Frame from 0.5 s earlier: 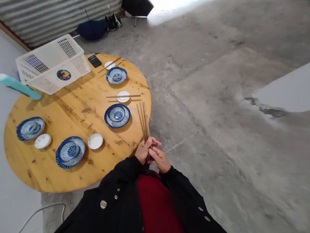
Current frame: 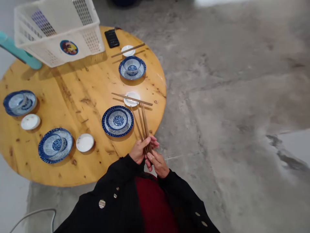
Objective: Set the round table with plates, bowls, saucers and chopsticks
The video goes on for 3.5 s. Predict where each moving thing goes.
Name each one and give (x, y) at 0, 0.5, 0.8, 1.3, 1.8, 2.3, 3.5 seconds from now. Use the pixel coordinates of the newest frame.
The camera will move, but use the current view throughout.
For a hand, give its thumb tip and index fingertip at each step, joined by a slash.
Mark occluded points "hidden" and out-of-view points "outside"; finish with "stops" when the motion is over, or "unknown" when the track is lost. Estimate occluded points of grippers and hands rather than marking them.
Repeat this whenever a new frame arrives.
bundle of wooden chopsticks: (145, 135) (136, 119) (127, 118) (132, 109) (151, 80) (151, 75) (149, 52)
pair of wooden chopsticks: (132, 99) (132, 99) (132, 99) (135, 99) (147, 86) (150, 78) (148, 44)
left hand: (151, 138)/(154, 140) (145, 112)/(150, 119) (132, 108)/(139, 114) (132, 98)/(138, 103) (161, 69)/(161, 79) (156, 66)/(160, 80) (150, 41)/(153, 52)
right hand: (147, 153)/(146, 159) (146, 140)/(151, 145) (151, 110)/(151, 108) (149, 107)/(151, 108) (165, 101)/(165, 104) (161, 100)/(162, 100) (138, 51)/(138, 51)

